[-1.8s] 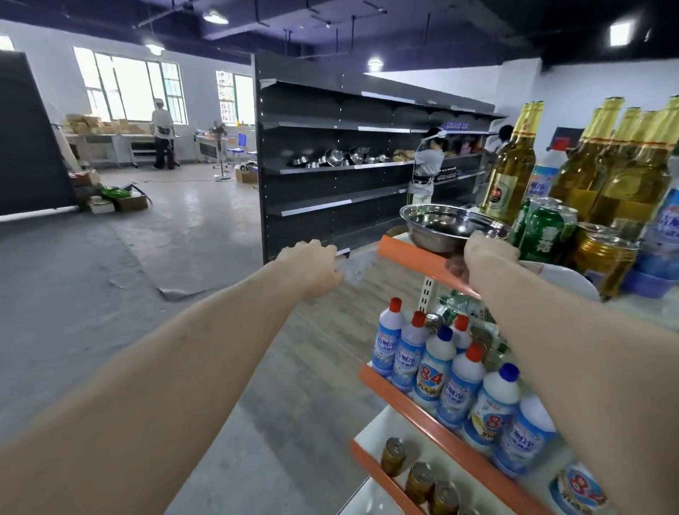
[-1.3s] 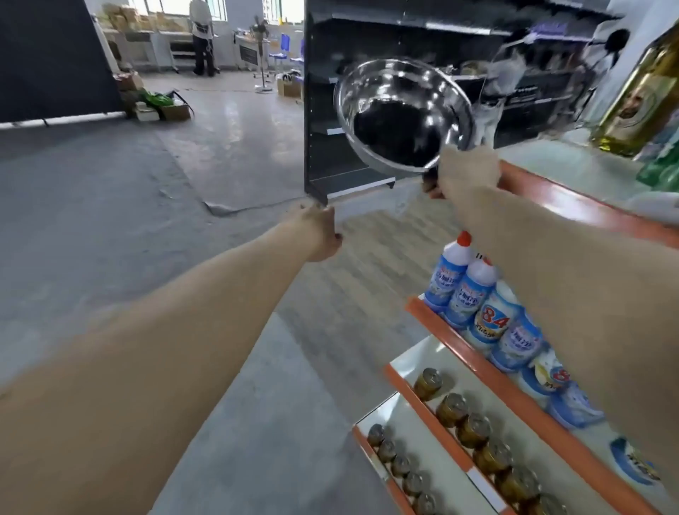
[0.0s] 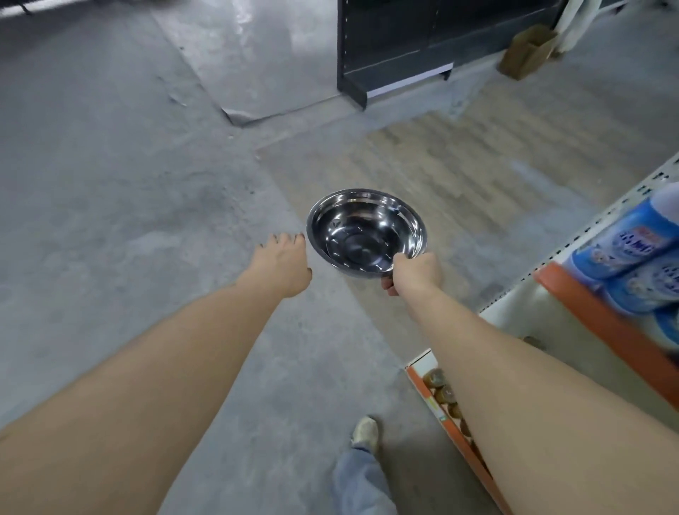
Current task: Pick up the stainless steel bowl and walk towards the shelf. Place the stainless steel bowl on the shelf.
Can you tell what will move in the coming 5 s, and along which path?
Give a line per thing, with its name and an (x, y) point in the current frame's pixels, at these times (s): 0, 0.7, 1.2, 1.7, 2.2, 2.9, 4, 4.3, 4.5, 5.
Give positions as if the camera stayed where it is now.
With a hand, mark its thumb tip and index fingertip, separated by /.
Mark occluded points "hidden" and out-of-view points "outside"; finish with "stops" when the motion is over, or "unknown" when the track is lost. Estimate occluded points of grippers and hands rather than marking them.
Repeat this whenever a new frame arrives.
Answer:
stainless steel bowl: (366, 231) (413, 90) (429, 15) outside outside outside outside outside outside outside
left hand: (308, 267)/(296, 242) (353, 99)/(344, 83) (377, 22)/(373, 16) outside outside outside outside outside outside outside
right hand: (399, 262)/(399, 261) (436, 110)/(435, 115) (447, 33)/(447, 44) outside outside outside outside outside outside outside

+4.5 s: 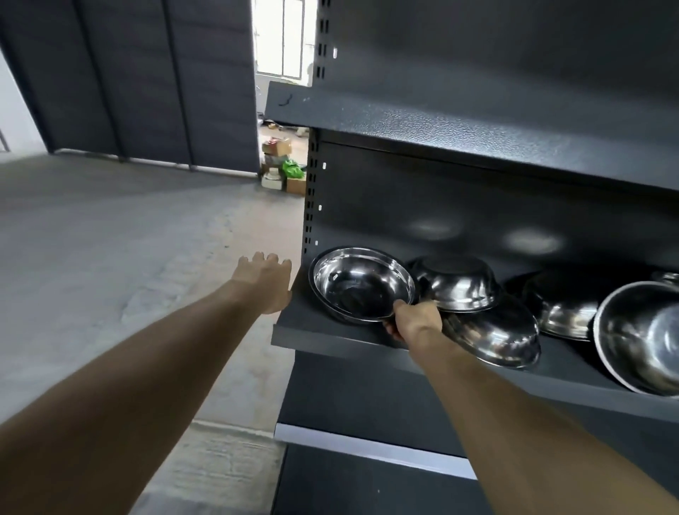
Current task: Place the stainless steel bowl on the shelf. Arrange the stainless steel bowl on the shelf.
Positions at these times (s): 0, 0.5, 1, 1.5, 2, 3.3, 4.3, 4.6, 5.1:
stainless steel bowl: (454, 284) (454, 284) (454, 284) (454, 284) (451, 284) (513, 265) (513, 288) (477, 270) (375, 273)
left hand: (288, 289)/(281, 269) (292, 294)/(285, 274) (310, 290)/(305, 268) (413, 277)/(403, 260) (442, 259)/(421, 256) (479, 216)/(469, 242) (450, 257)/(431, 231) (392, 247)/(382, 225) (307, 251)/(296, 240)
right hand: (398, 306)/(396, 312) (393, 315)/(383, 314) (396, 302)/(385, 319) (494, 300)/(500, 310) (495, 276)/(496, 294) (585, 294)/(567, 286) (572, 312)/(560, 319) (532, 295)/(517, 301) (428, 293)/(419, 292)

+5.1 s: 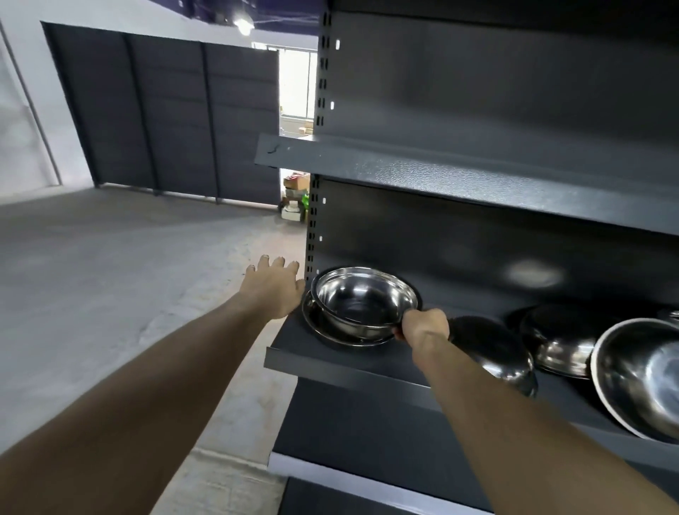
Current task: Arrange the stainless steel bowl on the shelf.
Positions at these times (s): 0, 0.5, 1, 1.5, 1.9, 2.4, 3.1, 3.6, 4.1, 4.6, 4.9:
stainless steel bowl: (364, 301) (356, 313) (353, 320) stops
stainless steel bowl: (493, 354) (493, 354) (493, 354) (493, 354) (494, 355) (490, 343) (509, 314) (508, 318) (485, 312) (378, 305) (357, 304)
left hand: (298, 278)/(290, 267) (303, 287)/(298, 274) (349, 290)/(344, 277) (457, 328)/(447, 320) (476, 333)/(448, 315) (477, 317)/(444, 314) (463, 273)/(432, 269) (462, 310)/(444, 284) (426, 283)/(406, 259) (327, 284)/(308, 272) (313, 288)/(297, 276)
right hand: (414, 322)/(406, 320) (394, 326)/(389, 336) (419, 316)/(419, 328) (527, 357)/(520, 367) (519, 351)/(518, 370) (510, 329)/(517, 356) (581, 316)/(550, 316) (557, 340)/(545, 342) (539, 338)/(526, 338) (421, 318)/(417, 320) (398, 320)/(391, 321)

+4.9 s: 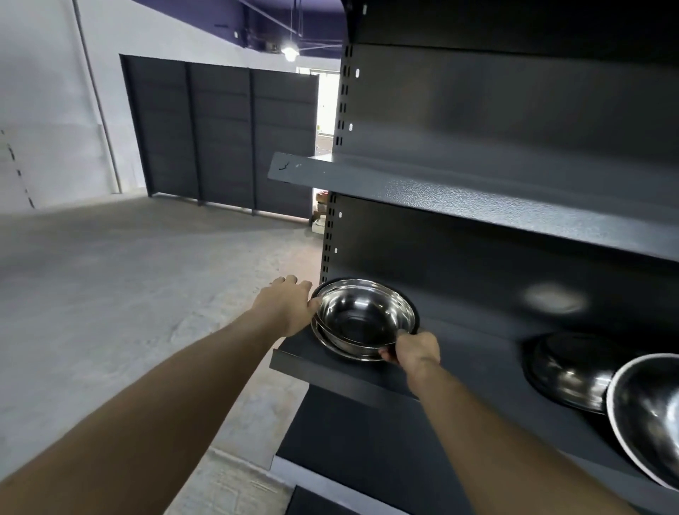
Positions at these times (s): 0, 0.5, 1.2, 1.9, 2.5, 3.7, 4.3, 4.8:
stainless steel bowl: (364, 315) (362, 328) (352, 328) stops
stainless steel bowl: (650, 417) (650, 417) (650, 417) outside outside (633, 371) (612, 362) (502, 357)
left hand: (318, 295)/(306, 283) (335, 296)/(324, 287) (480, 354)/(473, 334) (640, 412)/(616, 394) outside/(624, 368) (589, 339)/(564, 314) (519, 330)/(496, 303) (457, 322)/(432, 310)
right hand: (402, 334)/(395, 334) (400, 330)/(397, 349) (549, 369)/(555, 381) outside outside outside outside/(677, 388) (554, 381)/(549, 382)

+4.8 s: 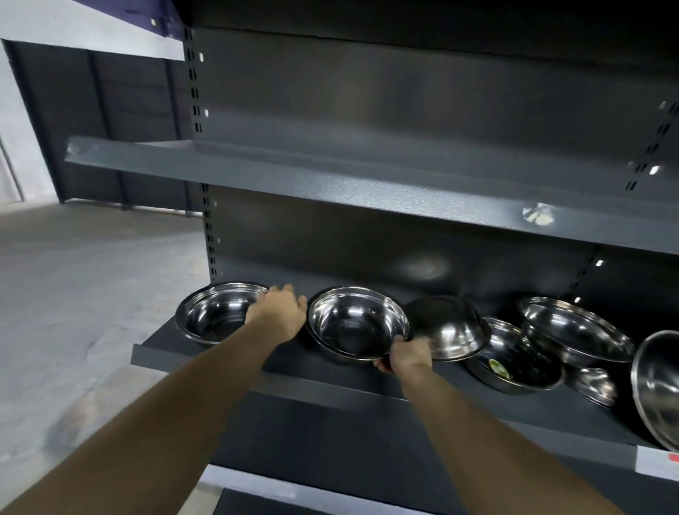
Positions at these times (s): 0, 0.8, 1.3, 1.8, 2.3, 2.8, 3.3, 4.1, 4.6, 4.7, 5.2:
stainless steel bowl: (358, 323) (351, 335) (342, 338) (342, 338) (342, 338) (342, 338) (342, 338) (342, 338) (342, 338) (342, 338) hidden
stainless steel bowl: (445, 327) (445, 327) (445, 327) (439, 326) (444, 316) (468, 289) (490, 316) (457, 319) (362, 315) (356, 319) (352, 334)
left hand: (301, 294)/(286, 286) (328, 297)/(317, 296) (411, 299)/(398, 297) (419, 299)/(398, 296) (430, 289)/(413, 301) (435, 263)/(425, 255) (445, 273)/(427, 284) (371, 298)/(353, 283) (301, 301)/(289, 297) stops
right hand: (397, 338)/(398, 340) (387, 337)/(386, 353) (474, 321)/(479, 329) (458, 316)/(469, 321) (467, 299)/(481, 311) (484, 318)/(518, 294) (569, 319)/(531, 334) (503, 341)/(495, 336) (401, 330)/(399, 328) (394, 334)/(391, 331) (382, 340)/(384, 352)

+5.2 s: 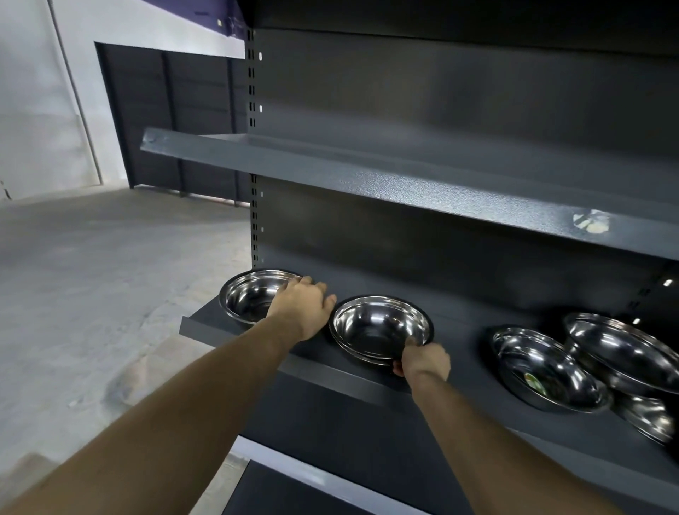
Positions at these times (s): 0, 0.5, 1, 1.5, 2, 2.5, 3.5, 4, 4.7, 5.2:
stainless steel bowl: (626, 354) (626, 354) (626, 354) (626, 354) (632, 353) (627, 350) (513, 313) (443, 306) (391, 325) (400, 336)
left hand: (332, 293)/(321, 289) (395, 298)/(384, 292) (526, 349)/(506, 337) (593, 361)/(561, 343) (584, 356)/(551, 341) (558, 347)/(530, 335) (473, 320)/(447, 308) (392, 313)/(368, 304) (337, 324)/(315, 307) (421, 326)/(398, 314)
right hand: (410, 339)/(412, 351) (458, 340)/(476, 340) (592, 381)/(605, 394) (651, 381)/(625, 396) (657, 374)/(623, 388) (652, 382)/(626, 378) (547, 341)/(529, 349) (475, 329)/(463, 338) (416, 338)/(410, 351) (485, 351)/(477, 364)

